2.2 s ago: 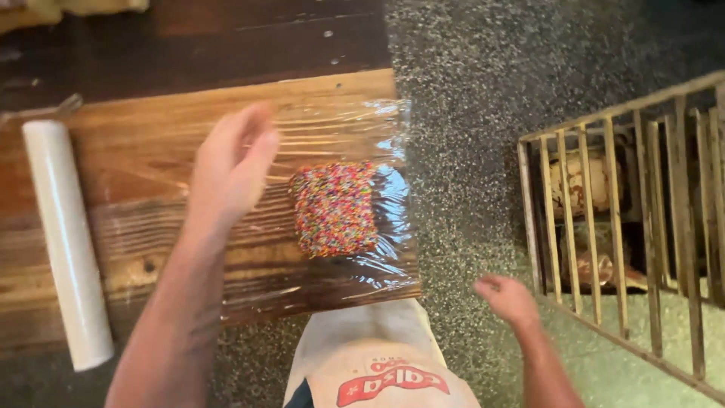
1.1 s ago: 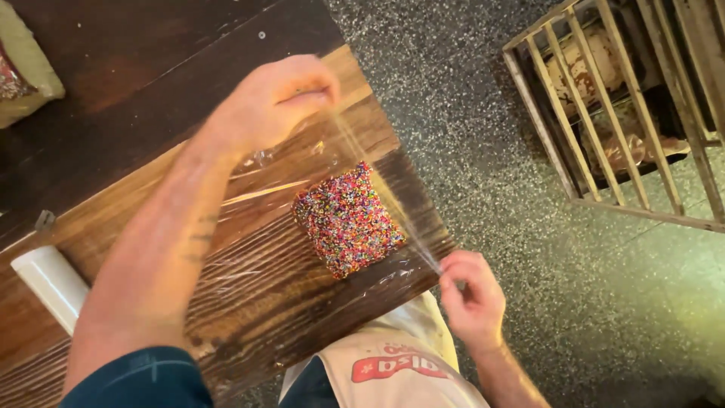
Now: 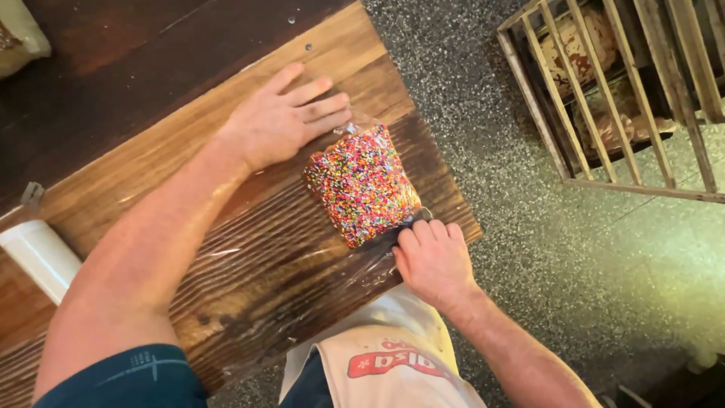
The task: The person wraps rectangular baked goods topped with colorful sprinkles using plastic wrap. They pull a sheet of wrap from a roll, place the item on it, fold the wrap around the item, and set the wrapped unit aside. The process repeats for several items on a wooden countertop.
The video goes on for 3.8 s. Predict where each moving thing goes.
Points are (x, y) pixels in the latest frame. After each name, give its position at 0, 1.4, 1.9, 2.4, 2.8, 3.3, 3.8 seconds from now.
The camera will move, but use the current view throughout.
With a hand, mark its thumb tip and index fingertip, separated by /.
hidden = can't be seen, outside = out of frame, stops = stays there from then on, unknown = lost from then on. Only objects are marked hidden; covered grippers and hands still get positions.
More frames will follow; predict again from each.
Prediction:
roll of plastic wrap: (48, 265) (75, 361) (43, 377) (39, 368) (90, 340) (88, 335) (88, 327)
small metal razor blade: (32, 194) (32, 194) (32, 195) (84, 212) (129, 226) (118, 192) hidden
clear plastic wrap sheet: (340, 204) (312, 205) stops
left hand: (313, 129)/(348, 117) (96, 325)/(23, 313) (88, 340)/(14, 314) (88, 315)/(9, 289) (116, 274)/(86, 231) (107, 274)/(87, 229) (103, 272)/(90, 225)
right hand: (394, 251)/(409, 247) (135, 271)/(121, 257) (38, 196)/(28, 188) (165, 222)/(172, 222) (131, 230)/(132, 227) (115, 199)/(124, 196) (223, 352)/(231, 354)

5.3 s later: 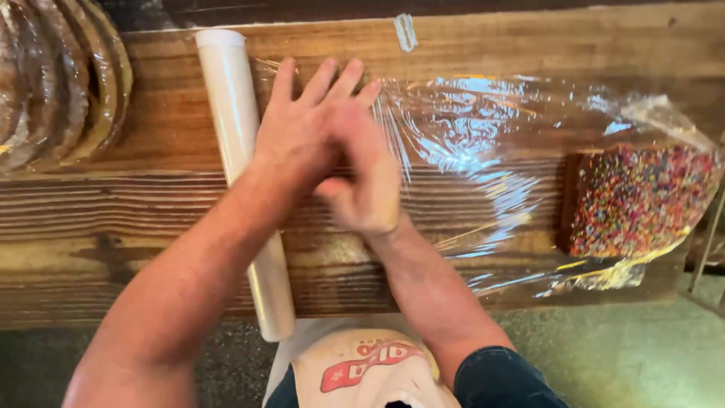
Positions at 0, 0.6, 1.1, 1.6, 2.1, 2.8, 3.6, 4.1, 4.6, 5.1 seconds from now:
square sprinkle-topped cake: (637, 201) (637, 201) (637, 201) (637, 201) (637, 201) (637, 201) (675, 222) (707, 222) (655, 219) (658, 220)
clear plastic wrap sheet: (521, 187) (516, 199) (513, 194) (551, 206) (642, 204) (703, 195) (681, 194) (713, 200) (673, 196) (658, 198)
left hand: (351, 127)/(376, 87) (339, 121)/(375, 79) (357, 167)/(411, 116) (493, 120)/(492, 124) outside outside (640, 258)/(615, 214) (662, 245)/(630, 194) (657, 246)/(632, 193) (663, 246)/(632, 196)
right hand: (324, 193)/(339, 119) (386, 359)/(402, 354) (427, 321)/(431, 322) (529, 367)/(534, 369) outside outside outside outside outside/(704, 166) outside/(692, 211)

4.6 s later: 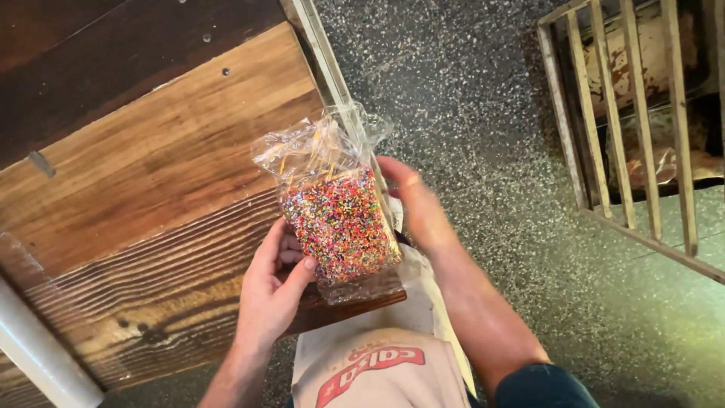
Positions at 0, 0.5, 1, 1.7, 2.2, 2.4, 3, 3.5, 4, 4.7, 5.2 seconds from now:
square sprinkle-topped cake: (340, 226) (339, 227) (351, 265) (372, 270) (373, 255) (361, 270) (348, 286) (356, 296) (347, 301) (315, 284) (290, 262)
clear plastic wrap sheet: (332, 204) (331, 207) (349, 240) (364, 245) (367, 231) (353, 246) (344, 263) (352, 287) (346, 301) (315, 284) (293, 248)
left hand: (312, 262)/(285, 217) (311, 263)/(287, 218) (321, 310)/(299, 267) (347, 353)/(349, 319) (343, 321)/(347, 317) (302, 327)/(306, 318) (301, 265)/(305, 248) (318, 254)/(317, 247) (310, 267)/(329, 266) (248, 300)/(298, 259) (294, 329)/(264, 265)
right hand: (423, 175)/(373, 158) (409, 202)/(378, 205) (394, 278)/(391, 246) (414, 324)/(422, 272) (422, 281)/(423, 274) (420, 246)/(415, 234) (364, 256)/(355, 237) (354, 243)/(356, 240) (367, 246)/(340, 259) (316, 313)/(297, 259) (341, 297)/(317, 250)

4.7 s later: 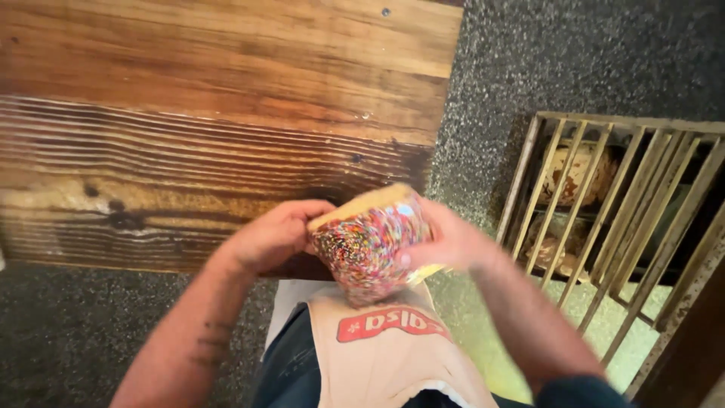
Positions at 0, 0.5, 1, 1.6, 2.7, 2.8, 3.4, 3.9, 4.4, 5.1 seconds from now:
square sprinkle-topped cake: (372, 244) (347, 213) (368, 254) (379, 260) outside outside outside outside outside outside
clear plastic wrap sheet: (372, 244) (357, 202) (370, 244) (380, 257) outside outside outside outside outside outside
left hand: (312, 233)/(349, 214) (325, 275)/(314, 205) (342, 245)/(346, 230) (355, 223)/(354, 220) outside outside outside outside outside (3, 260)/(3, 251)
right hand: (383, 271)/(369, 216) (392, 265)/(384, 216) (392, 254)/(381, 216) (437, 220)/(407, 206) outside outside outside outside outside outside

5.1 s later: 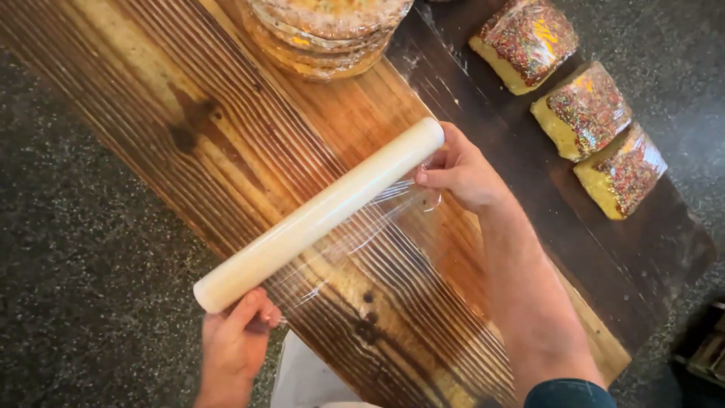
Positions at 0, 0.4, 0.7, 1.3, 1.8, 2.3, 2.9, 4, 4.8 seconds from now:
roll of plastic wrap: (319, 215) (394, 278) (491, 370) outside outside (388, 276) (361, 231) hidden hidden
clear plastic wrap sheet: (353, 244) (440, 321) outside outside outside outside outside hidden hidden
left hand: (261, 298)/(256, 286) (393, 401)/(392, 400) outside outside outside/(617, 402) (411, 308)/(397, 265) (394, 285)/(388, 243) outside outside
right hand: (419, 181)/(421, 134) (498, 251)/(494, 248) (579, 349)/(574, 346) (615, 393)/(614, 382) outside/(662, 398) outside/(656, 394) outside/(662, 396) outside outside

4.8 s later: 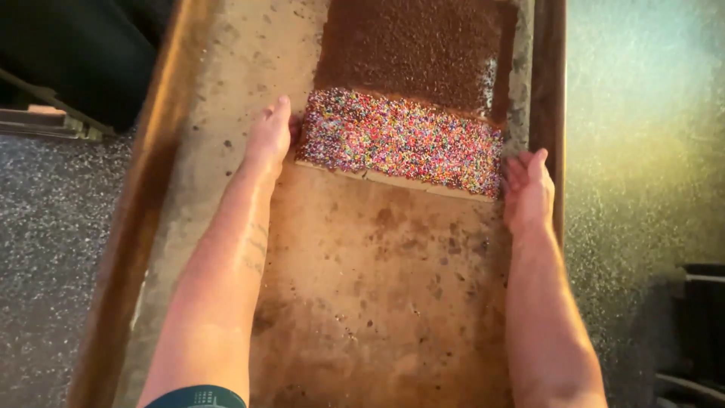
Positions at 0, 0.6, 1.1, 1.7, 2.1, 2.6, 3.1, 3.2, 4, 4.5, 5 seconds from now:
square sprinkle-topped cake: (467, 155) (470, 150) (442, 186) (446, 221) (445, 261) (464, 322) outside outside outside outside outside
long sprinkle-topped cake slab: (368, 134) (372, 144) (346, 159) (350, 174) (350, 174) (350, 174) (350, 174) hidden hidden hidden hidden
left hand: (289, 94)/(286, 110) (315, 129)/(304, 134) (286, 131)/(276, 128) (389, 290)/(384, 269) (433, 272)/(406, 245) (463, 379)/(421, 315) outside outside outside outside outside
right hand: (545, 150)/(522, 149) (542, 119)/(513, 129) (517, 172)/(490, 171) (505, 180)/(475, 186) (529, 244)/(484, 240) (565, 302)/(498, 288) outside outside outside outside outside

